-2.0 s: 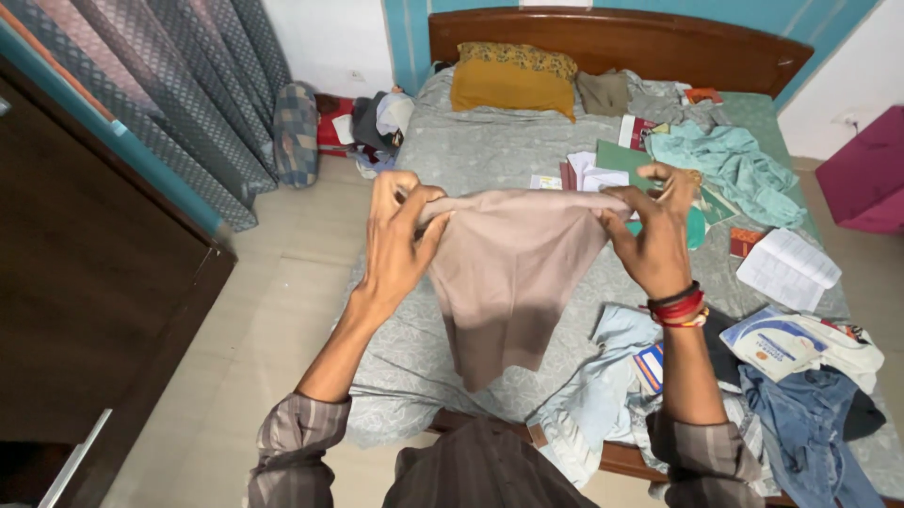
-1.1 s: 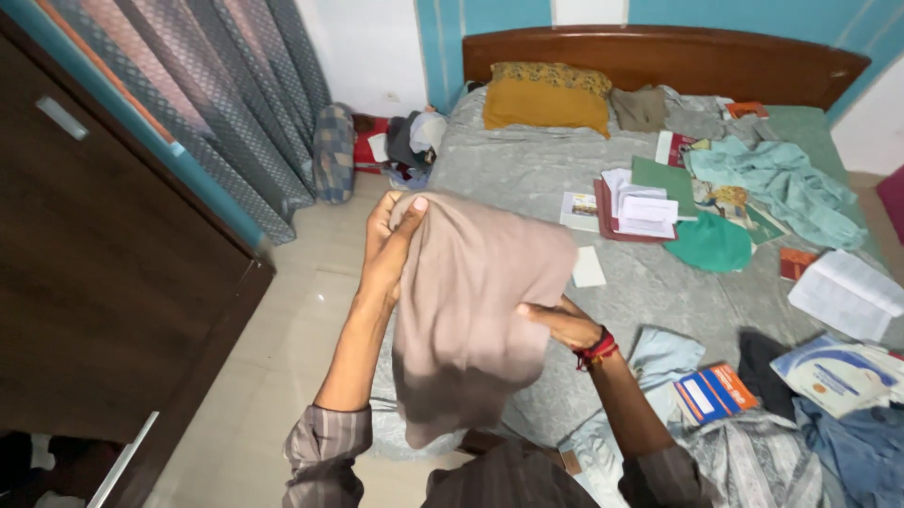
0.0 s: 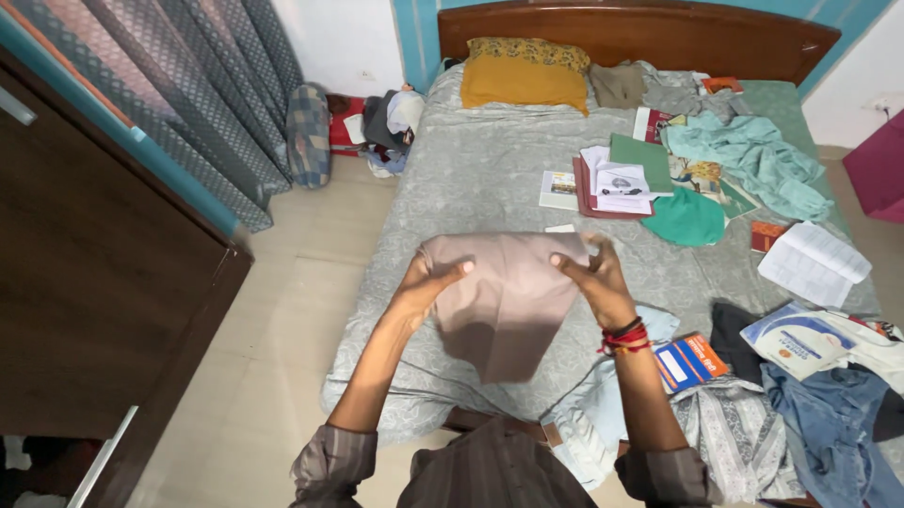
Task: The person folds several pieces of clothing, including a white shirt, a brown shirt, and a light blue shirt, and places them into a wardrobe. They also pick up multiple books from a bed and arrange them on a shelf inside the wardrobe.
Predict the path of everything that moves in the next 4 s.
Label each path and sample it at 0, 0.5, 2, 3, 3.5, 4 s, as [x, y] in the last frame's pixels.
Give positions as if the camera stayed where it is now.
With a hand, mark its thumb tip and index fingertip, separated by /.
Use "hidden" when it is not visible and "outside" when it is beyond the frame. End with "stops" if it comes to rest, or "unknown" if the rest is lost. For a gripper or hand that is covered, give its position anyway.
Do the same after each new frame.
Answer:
pinkish-brown trousers: [506, 299] [501, 276] [441, 332] [231, 451] outside outside
left hand: [471, 268]/[468, 249] [473, 273]/[465, 219] [341, 296]/[361, 291] outside/[168, 507] outside outside
right hand: [557, 260]/[579, 230] [555, 270]/[561, 218] [500, 316]/[469, 285] outside/[195, 498] [85, 502]/[81, 505] outside

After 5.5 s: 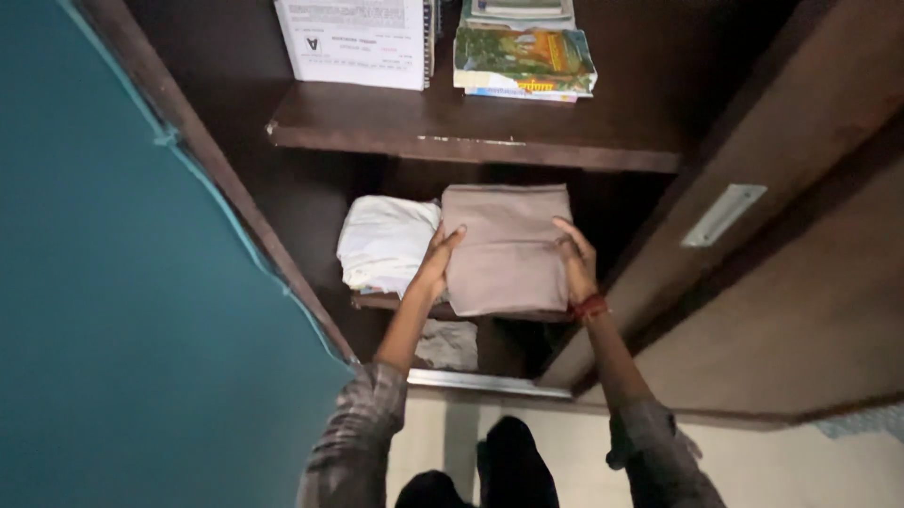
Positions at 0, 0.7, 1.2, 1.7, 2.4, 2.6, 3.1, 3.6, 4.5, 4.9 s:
left hand: [463, 233]/[459, 218] [497, 222]/[492, 195] [494, 236]/[486, 208] [526, 283]/[536, 259] outside unknown
right hand: [560, 243]/[555, 222] [500, 223]/[505, 198] [507, 225]/[513, 206] [622, 308]/[624, 285] unknown

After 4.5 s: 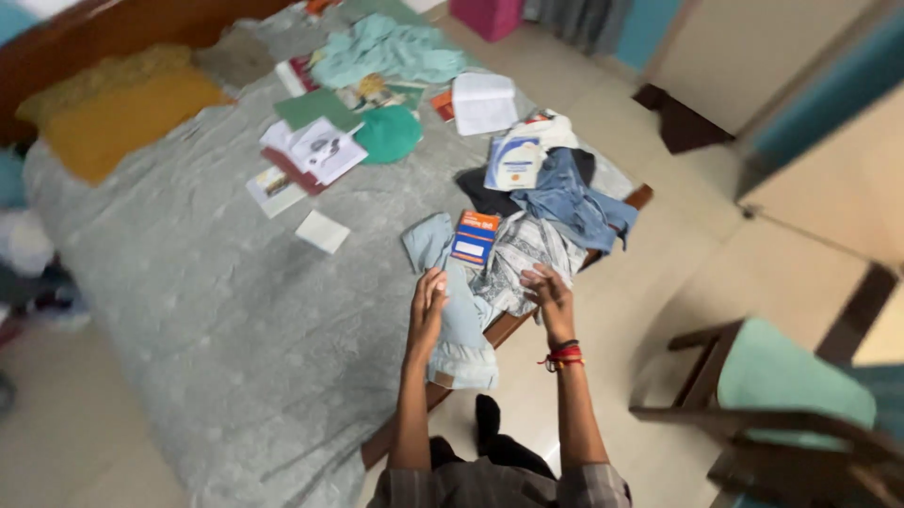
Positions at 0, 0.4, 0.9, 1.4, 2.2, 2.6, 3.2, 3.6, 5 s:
light blue jeans: [458, 308] [458, 308] [461, 306] [454, 309] [389, 312] [374, 311] [432, 264] [422, 261] [442, 293]
left hand: [440, 290]/[438, 274] [445, 316]/[442, 309] [427, 342]/[432, 343] [441, 350]/[418, 344] [367, 350]/[350, 338] [327, 319]/[305, 297] [372, 368]/[329, 323] [432, 319]/[395, 292] [274, 478]/[234, 430]
right hand: [539, 278]/[535, 265] [477, 274]/[476, 257] [446, 325]/[471, 312] [447, 285]/[457, 290] [415, 254]/[443, 275] [417, 333]/[401, 304] [458, 227]/[439, 215] [470, 218]/[452, 201] [565, 167]/[558, 153]

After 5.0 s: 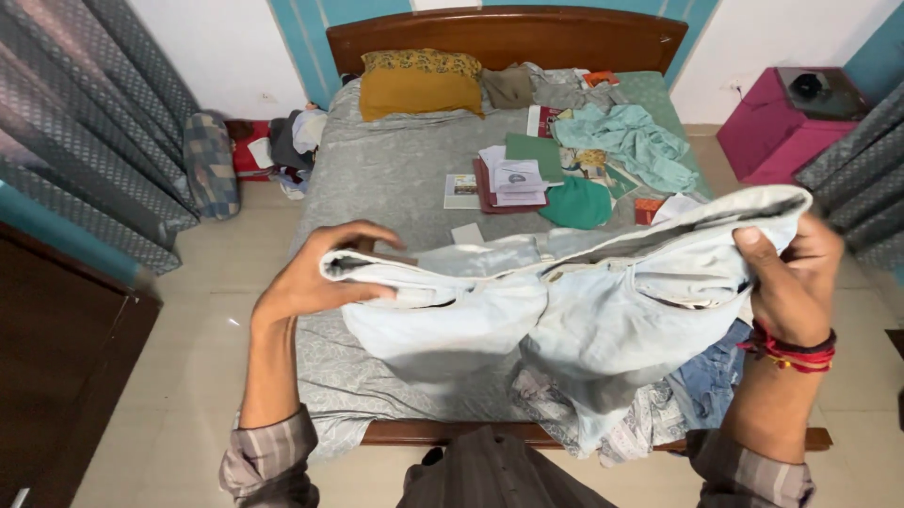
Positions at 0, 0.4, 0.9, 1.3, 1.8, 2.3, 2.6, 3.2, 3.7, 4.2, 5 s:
light blue jeans: [551, 313] [529, 314] [517, 250] [489, 262] [516, 259] [503, 276] [464, 269] [441, 294] [455, 284] [485, 299] [491, 257]
left hand: [388, 298]/[392, 251] [376, 242]/[374, 231] [434, 181]/[425, 214] [516, 217]/[504, 178] [469, 243]/[464, 178] [469, 212]/[474, 189] [338, 197]/[408, 190] [392, 272]/[388, 248] [388, 280]/[345, 219] [368, 241]/[369, 209] [439, 253]/[439, 238]
right hand: [740, 237]/[740, 224] [726, 237]/[717, 237] [636, 173]/[634, 189] [501, 251]/[510, 197] [590, 220]/[586, 183] [579, 317]/[560, 267] [541, 294]/[527, 257] [513, 277]/[515, 251] [537, 243]/[545, 218] [598, 222]/[589, 227] [600, 203]/[545, 207]

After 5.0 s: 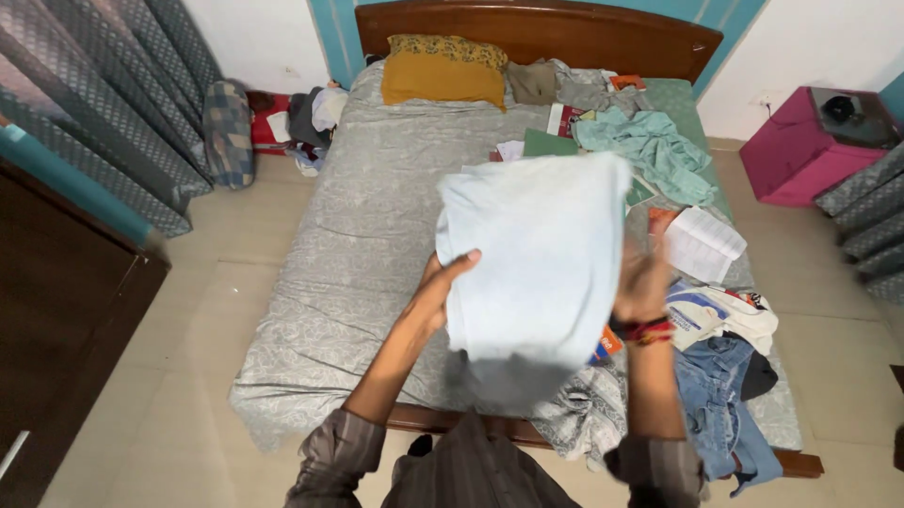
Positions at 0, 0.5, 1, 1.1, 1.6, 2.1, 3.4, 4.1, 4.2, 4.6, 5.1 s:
light blue jeans: [530, 268] [507, 281] [508, 281] [506, 278] [459, 282] [396, 321] outside outside outside outside outside
left hand: [478, 258]/[478, 241] [461, 256]/[441, 237] [469, 291]/[443, 209] [466, 291]/[434, 205] [408, 274]/[396, 275] [285, 375]/[233, 358] outside outside outside outside outside
right hand: [653, 227]/[591, 222] [555, 254]/[591, 221] [545, 292]/[566, 213] [549, 304]/[564, 219] [515, 287]/[523, 240] [399, 298]/[410, 288] outside outside outside outside outside

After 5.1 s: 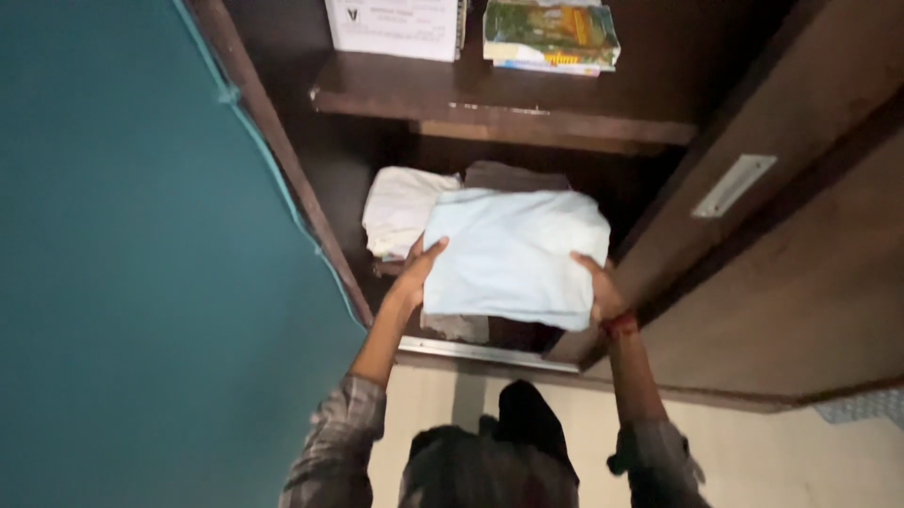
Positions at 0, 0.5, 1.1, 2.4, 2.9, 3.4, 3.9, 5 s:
light blue jeans: [514, 257] [511, 223] [499, 250] [499, 240] [499, 240] hidden hidden hidden
left hand: [446, 242]/[446, 228] [450, 232]/[456, 201] [487, 226]/[481, 202] [709, 439]/[707, 375] outside unknown
right hand: [574, 255]/[565, 248] [547, 231]/[559, 211] [512, 228]/[524, 202] [811, 503]/[854, 478] unknown

